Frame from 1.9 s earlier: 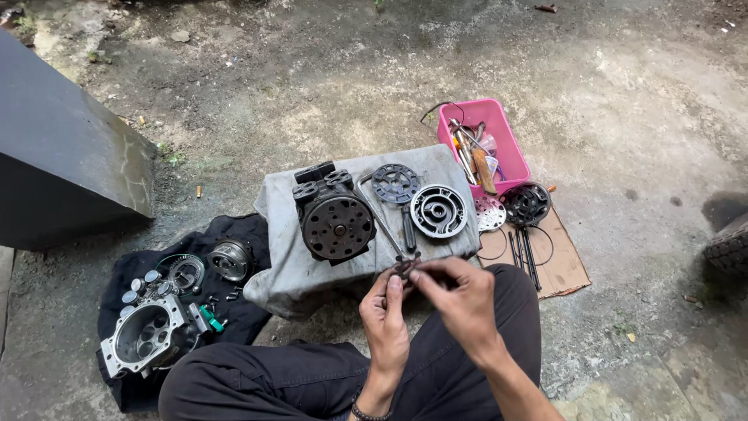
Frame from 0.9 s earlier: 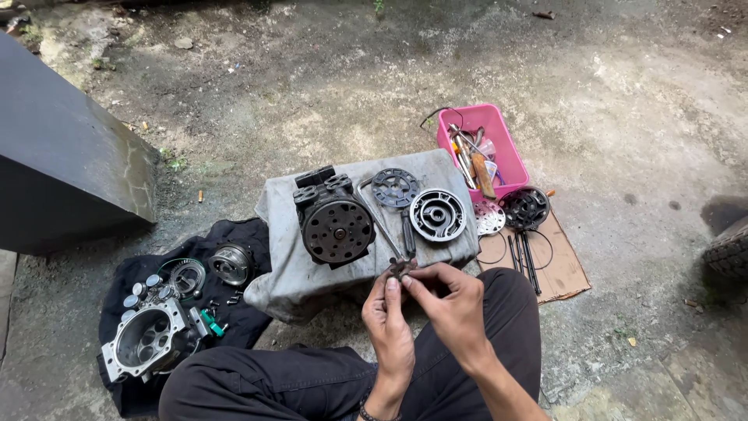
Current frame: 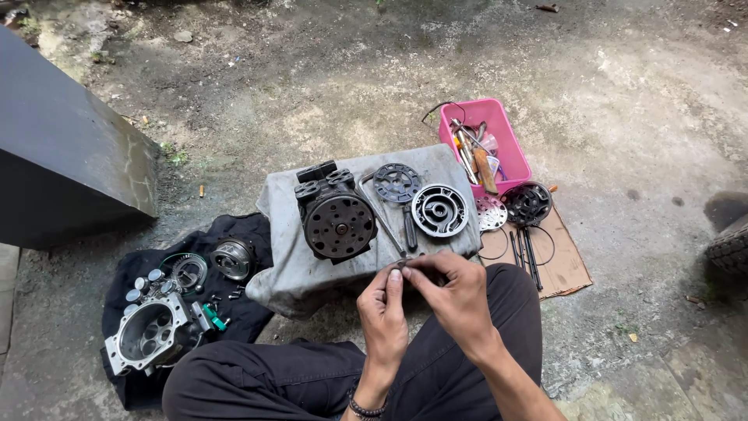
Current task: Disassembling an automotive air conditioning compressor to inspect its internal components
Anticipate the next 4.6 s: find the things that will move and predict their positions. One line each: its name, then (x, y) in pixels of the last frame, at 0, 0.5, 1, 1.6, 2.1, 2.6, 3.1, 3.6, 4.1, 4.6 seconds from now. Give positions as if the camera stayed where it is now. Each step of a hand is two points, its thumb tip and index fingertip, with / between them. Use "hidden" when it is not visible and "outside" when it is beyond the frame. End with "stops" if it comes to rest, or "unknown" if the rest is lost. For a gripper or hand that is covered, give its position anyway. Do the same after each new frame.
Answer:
right hand: (409, 273)/(407, 262) (407, 276)/(404, 263) (409, 276)/(409, 268) (422, 274)/(421, 263) (416, 282)/(412, 271) (421, 269)/(421, 256) (432, 267)/(432, 256) (419, 273)/(418, 260) (418, 275)/(417, 266) (422, 272)/(423, 262)

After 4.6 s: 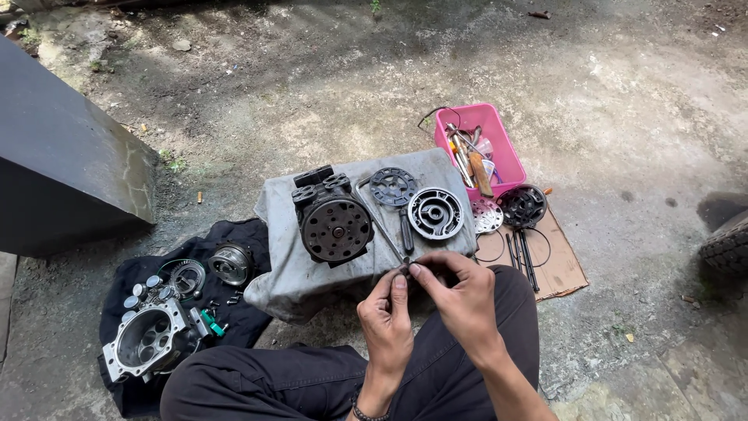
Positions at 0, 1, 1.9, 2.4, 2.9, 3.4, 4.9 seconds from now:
star-shaped metal valve retainer: (404, 270) (404, 273) (404, 274) (402, 275) (403, 285) (404, 299) (419, 385)
left hand: (403, 280)/(413, 269) (404, 283)/(413, 272) (404, 283)/(415, 274) (398, 282)/(409, 270) (390, 289)/(407, 269) (401, 310)/(401, 287) (383, 387)/(404, 346)
right hand: (417, 270)/(418, 261) (413, 275)/(412, 260) (413, 281)/(410, 268) (415, 271)/(415, 257) (479, 271)/(481, 248) (466, 294)/(465, 280) (447, 380)/(442, 390)

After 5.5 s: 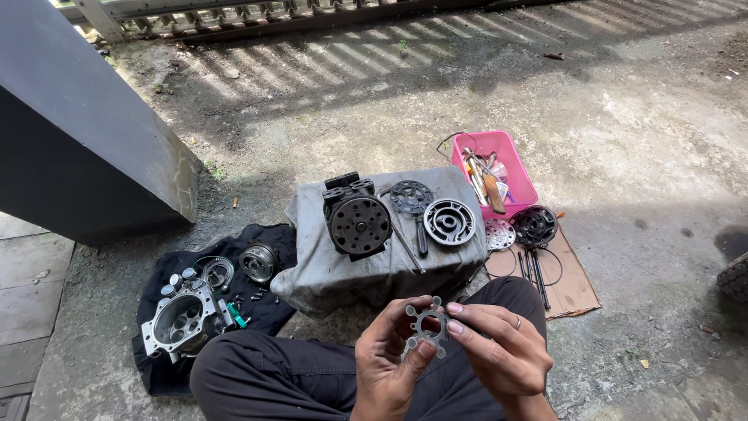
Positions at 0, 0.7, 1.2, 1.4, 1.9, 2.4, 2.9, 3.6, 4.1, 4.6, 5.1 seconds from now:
star-shaped metal valve retainer: (429, 325) (415, 296) (400, 285) (391, 272) (340, 241) (330, 237) stops
left hand: (437, 344)/(429, 303) (409, 307)/(414, 284) (392, 281)/(399, 275) (385, 272)/(388, 263) (355, 235)/(347, 226) (355, 230)/(330, 212) (357, 225)/(337, 210) stops
right hand: (454, 325)/(450, 327) (443, 306)/(446, 294) (422, 290)/(417, 287) (408, 276)/(403, 272) (384, 236)/(382, 236) (382, 231)/(381, 233) (381, 232)/(382, 237) (382, 234)/(383, 240) (387, 236)/(388, 241) (384, 235)/(386, 238) (382, 235)/(385, 235)

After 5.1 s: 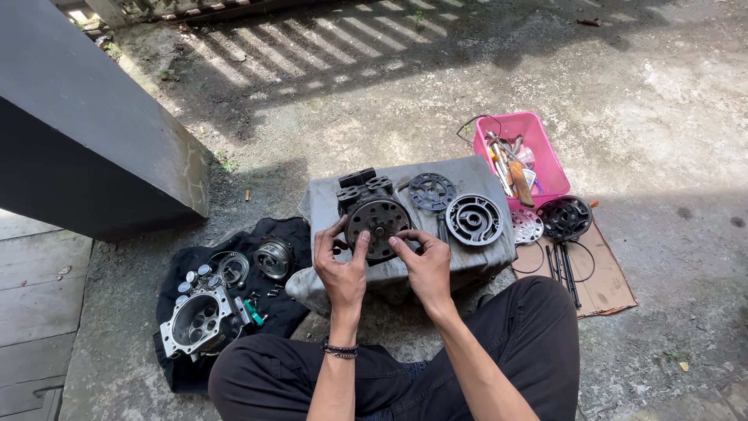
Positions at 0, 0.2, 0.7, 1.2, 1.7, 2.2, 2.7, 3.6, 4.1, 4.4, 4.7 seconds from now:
star-shaped metal valve retainer: (339, 247) (339, 246) hidden hidden hidden (427, 245) (419, 245) (415, 244) (415, 243) (413, 241) (408, 232)
left hand: (368, 229)/(347, 215) (368, 230)/(347, 216) (369, 225)/(370, 212) (377, 238)/(373, 231) (392, 249)/(383, 233) (391, 248)/(382, 234) (392, 249)/(382, 238) (392, 248)/(380, 240) (392, 249)/(380, 242) (391, 249)/(379, 243) (380, 243)/(373, 238)
right hand: (392, 241)/(395, 241) (392, 239)/(394, 239) (395, 235)/(397, 236) (382, 243)/(387, 240) (397, 237)/(396, 234) (413, 238)/(417, 231) (394, 245)/(411, 233) (393, 245)/(406, 232) (393, 245)/(406, 237) (389, 242)/(402, 236) (385, 233)/(398, 229)

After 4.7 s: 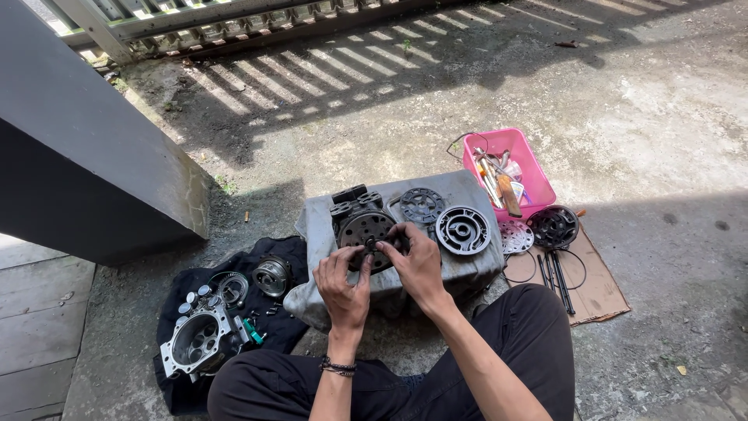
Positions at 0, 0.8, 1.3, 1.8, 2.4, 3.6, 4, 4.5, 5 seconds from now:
star-shaped metal valve retainer: (399, 242) (395, 237) (393, 237) (395, 238) (408, 224) (408, 231) (410, 234) hidden hidden
left hand: (372, 253)/(364, 248) (369, 253)/(361, 244) (369, 250)/(360, 243) (368, 248)/(363, 246) (369, 247)/(334, 216) (370, 252)/(338, 221) stops
right hand: (377, 244)/(389, 239) (374, 238)/(382, 231) (374, 238)/(383, 231) (377, 234)/(383, 232) (377, 234)/(398, 221) (382, 236)/(393, 222) (385, 243)/(397, 225) (449, 256)/(439, 247) (437, 258)/(431, 250)

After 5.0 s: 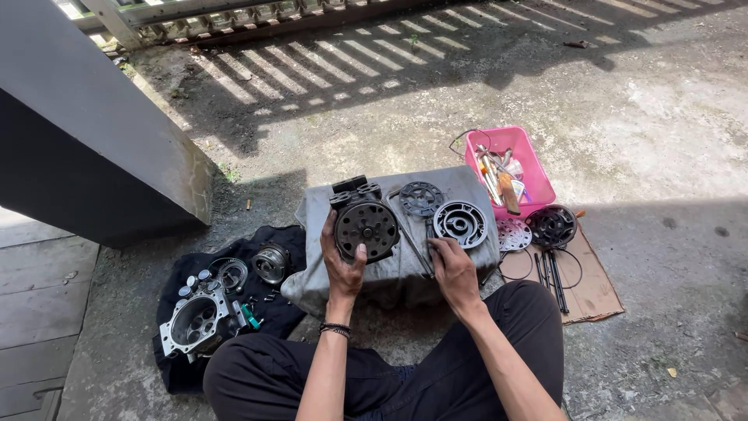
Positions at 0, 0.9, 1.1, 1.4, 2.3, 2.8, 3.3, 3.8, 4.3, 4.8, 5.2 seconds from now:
left hand: (362, 245)/(336, 210) (324, 256)/(313, 234) (317, 248)/(311, 228) (329, 232)/(315, 208) (357, 228)/(347, 199) (358, 231)/(349, 200) (355, 230)/(348, 201) (358, 225)/(348, 198) (362, 234)/(347, 202) (368, 243)/(348, 204) (367, 242)/(348, 204)
right hand: (433, 249)/(427, 241) (439, 262)/(438, 259) (438, 262)/(438, 259) (422, 245)/(426, 233) (375, 234)/(386, 207) (379, 234)/(389, 210) (379, 235)/(388, 211) (380, 233)/(390, 211) (378, 232)/(390, 211) (380, 235)/(392, 214) (380, 238)/(391, 218)

